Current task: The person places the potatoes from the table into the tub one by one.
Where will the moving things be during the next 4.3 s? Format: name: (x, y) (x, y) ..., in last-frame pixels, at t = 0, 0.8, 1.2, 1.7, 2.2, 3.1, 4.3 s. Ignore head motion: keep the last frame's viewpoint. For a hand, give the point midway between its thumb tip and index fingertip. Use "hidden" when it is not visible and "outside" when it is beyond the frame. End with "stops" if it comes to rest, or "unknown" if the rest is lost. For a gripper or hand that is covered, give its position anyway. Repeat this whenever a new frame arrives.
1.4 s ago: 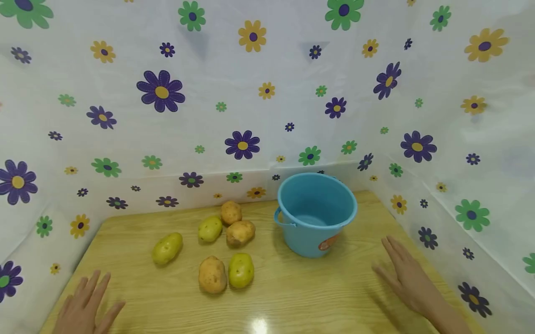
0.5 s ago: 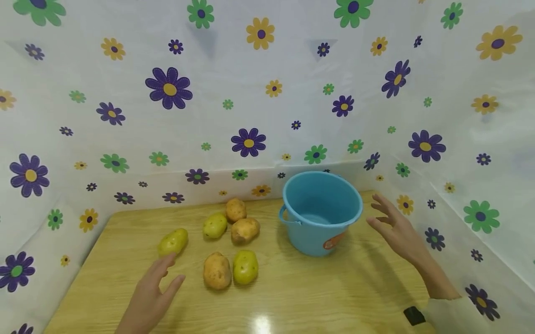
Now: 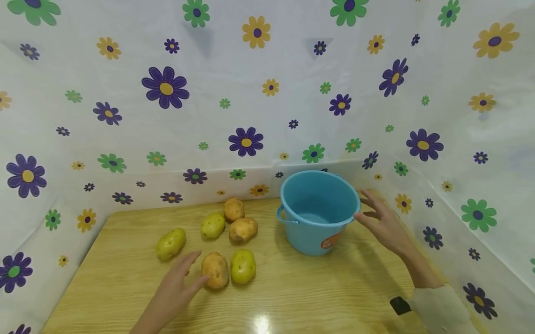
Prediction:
large brown potato: (215, 270) (215, 270) (215, 269) (216, 269) (215, 255) (252, 208) (308, 196)
left hand: (210, 259) (219, 261) (221, 263) (223, 264) (220, 250) (258, 206) (312, 194)
right hand: (355, 200) (347, 208) stops

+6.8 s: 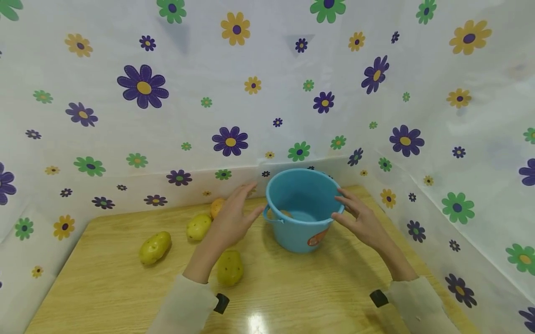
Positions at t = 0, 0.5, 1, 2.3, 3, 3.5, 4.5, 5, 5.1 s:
long yellow-green potato: (155, 249) (155, 249) (155, 249) (155, 249) (158, 246) (159, 246) (171, 231) (196, 213) (202, 209)
left hand: (261, 194) (236, 203) (205, 209) (157, 236) (160, 240) (161, 240) (176, 225) (199, 208) (204, 205)

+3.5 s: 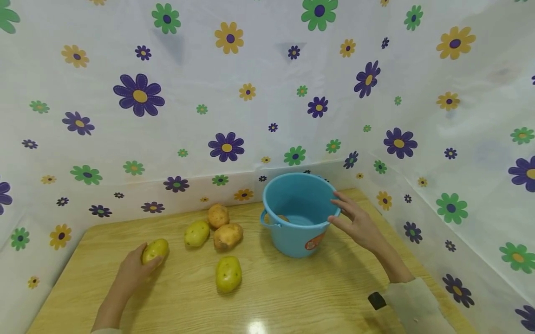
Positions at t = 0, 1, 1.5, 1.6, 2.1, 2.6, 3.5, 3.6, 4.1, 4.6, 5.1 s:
long yellow-green potato: (155, 252) (168, 237) (192, 218) (198, 214) (226, 199) (253, 192) (282, 187) (284, 187) (286, 191) (303, 224) (303, 224)
left hand: (158, 247) (173, 231) (196, 213) (201, 210) (228, 197) (256, 189) (283, 186) (285, 186) (287, 189) (285, 187) (281, 187)

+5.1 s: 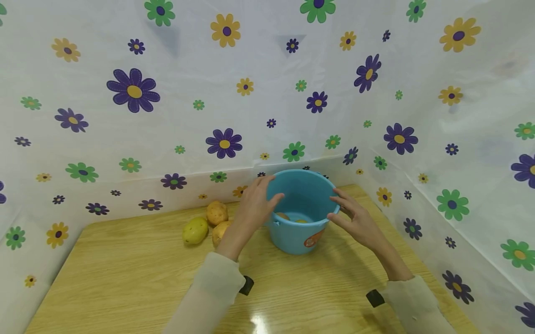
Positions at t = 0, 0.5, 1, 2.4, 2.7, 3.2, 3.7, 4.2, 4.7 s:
left hand: (280, 184) (270, 186) (259, 190) (227, 216) (224, 227) (224, 243) (227, 255) (231, 263) (232, 267)

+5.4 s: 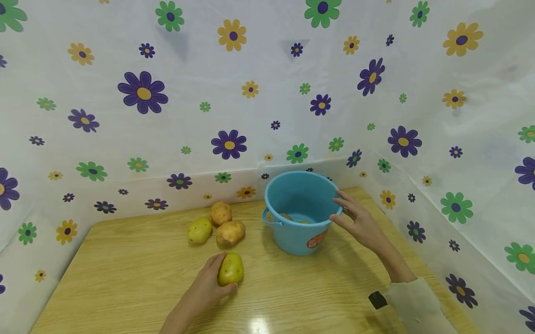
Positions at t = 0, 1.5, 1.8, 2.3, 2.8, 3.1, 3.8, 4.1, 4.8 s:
plump yellow-green potato: (231, 270) (239, 225) (244, 214) (259, 201) (277, 193) (287, 191) (301, 191) (304, 200) (304, 216)
left hand: (235, 265) (242, 223) (247, 212) (261, 199) (280, 190) (290, 189) (303, 187) stops

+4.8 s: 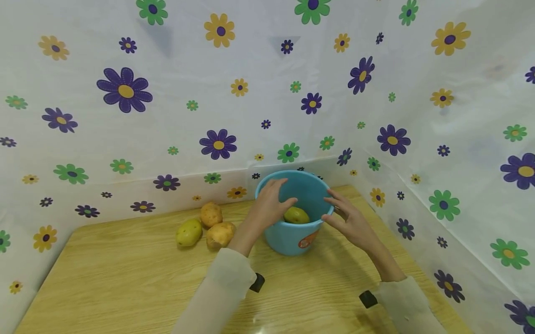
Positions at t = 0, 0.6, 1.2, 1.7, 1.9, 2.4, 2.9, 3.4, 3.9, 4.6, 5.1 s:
left hand: (292, 188) (284, 186) (267, 186) (252, 189) (247, 192) (229, 198) (212, 203) (194, 209) (186, 220) (185, 229) (189, 230)

